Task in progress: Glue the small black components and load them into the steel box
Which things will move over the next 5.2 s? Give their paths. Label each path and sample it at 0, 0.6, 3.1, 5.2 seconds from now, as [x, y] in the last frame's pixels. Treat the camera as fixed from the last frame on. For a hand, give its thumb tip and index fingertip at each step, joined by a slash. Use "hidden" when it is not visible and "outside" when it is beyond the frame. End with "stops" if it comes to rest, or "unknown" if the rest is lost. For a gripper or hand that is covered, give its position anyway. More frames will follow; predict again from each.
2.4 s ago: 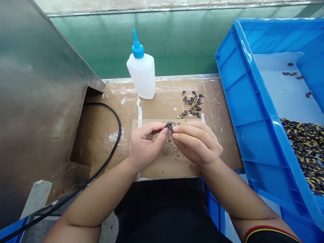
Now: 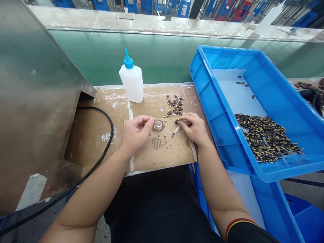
left hand: [154, 120]/[155, 123] [147, 117]/[148, 120] [143, 115]/[142, 112] unknown
right hand: [179, 121]/[178, 120] [179, 124]/[176, 119] [321, 175]/[304, 170] [169, 102]/[172, 96]

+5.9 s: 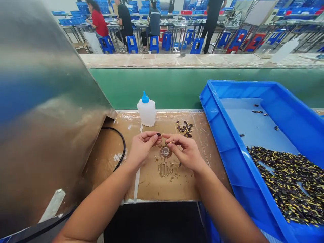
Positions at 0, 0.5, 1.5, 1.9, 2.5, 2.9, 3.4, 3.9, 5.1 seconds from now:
small dark oval shell: [158, 134] [157, 138] [152, 134] [152, 134] [152, 135] [152, 135] [152, 139] [158, 141] [160, 145]
small black and yellow body piece: [166, 143] [162, 150] [165, 148] [165, 149] [164, 150] [165, 149] [172, 143] [170, 146] [165, 146]
left hand: [161, 135]/[158, 134] [159, 141]/[158, 140] [154, 138]/[153, 138] [153, 138]/[153, 138] [153, 138]/[154, 138] [153, 139]/[154, 139] [153, 141]/[151, 142] [158, 143]/[155, 145] [162, 148]/[159, 146]
right hand: [168, 144]/[166, 143] [164, 150]/[162, 151] [168, 147]/[164, 148] [168, 148]/[165, 150] [168, 149]/[163, 150] [168, 148]/[164, 149] [174, 144]/[174, 144] [171, 146]/[170, 144] [168, 149]/[164, 144]

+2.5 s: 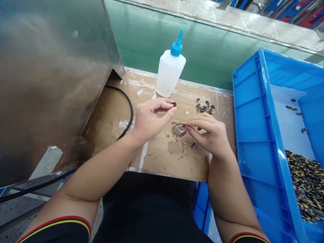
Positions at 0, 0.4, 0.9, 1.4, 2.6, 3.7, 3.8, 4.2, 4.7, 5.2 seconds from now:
small dark oval shell: [174, 104] [174, 104] [179, 108] [184, 113] [188, 118] [187, 118] [187, 118] [188, 118] [191, 116] [187, 117]
small black and yellow body piece: [183, 126] [185, 126] [201, 120] [199, 123] [192, 121] [188, 120] [188, 119] [189, 119] [192, 118] [189, 119]
left hand: [174, 109]/[175, 109] [174, 109]/[175, 109] [183, 111]/[174, 113] [187, 114]/[177, 117] [190, 122]/[185, 120] [188, 123]/[188, 123] [187, 123]/[190, 123] [186, 124]/[191, 123] [191, 123]/[192, 120] [185, 123]/[189, 120]
right hand: [187, 126]/[182, 126] [188, 125]/[184, 125] [204, 120]/[205, 121] [203, 122]/[199, 120] [192, 125]/[195, 118] [194, 124]/[190, 120] [194, 124]/[190, 119] [197, 123]/[191, 120] [196, 124]/[196, 119] [191, 126]/[190, 123]

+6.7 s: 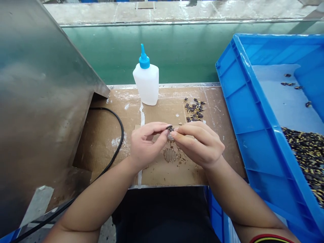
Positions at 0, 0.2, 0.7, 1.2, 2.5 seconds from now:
small dark oval shell: [170, 128] [169, 128] [168, 133] [169, 131] [174, 133]
small black and yellow body piece: [171, 130] [171, 130] [168, 137] [167, 132] [175, 129]
left hand: [168, 131]/[172, 129] [168, 131]/[171, 130] [168, 133]/[170, 133] [172, 130]/[171, 135] [175, 131]/[175, 138]
right hand: [175, 136]/[171, 137] [174, 137]/[171, 137] [172, 137]/[175, 135] [172, 137]/[169, 127] [181, 128]/[174, 124]

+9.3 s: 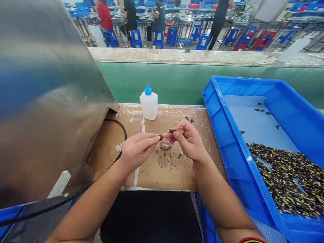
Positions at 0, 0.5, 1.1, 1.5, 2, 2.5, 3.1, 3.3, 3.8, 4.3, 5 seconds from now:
small dark oval shell: [160, 138] [161, 128] [159, 127] [158, 127] [157, 128] [156, 129] [152, 127] stops
small black and yellow body piece: [172, 131] [169, 125] [180, 119] [170, 124] [161, 130] [167, 126] [176, 138] [175, 140] [172, 137] [167, 140] [165, 141]
left hand: [156, 141]/[162, 141] [159, 132]/[159, 131] [160, 130]/[161, 130] [160, 128]/[158, 126] [158, 129]/[155, 129] [158, 132]/[153, 131] [154, 129]/[150, 128] stops
right hand: [174, 132]/[175, 131] [170, 126]/[172, 127] [181, 119]/[182, 119] [171, 124]/[172, 125] [163, 131]/[163, 132] [170, 127]/[170, 128] [179, 137]/[175, 139] [177, 140]/[176, 141] [174, 137]/[172, 139] [171, 139]/[167, 141] [170, 140]/[165, 142]

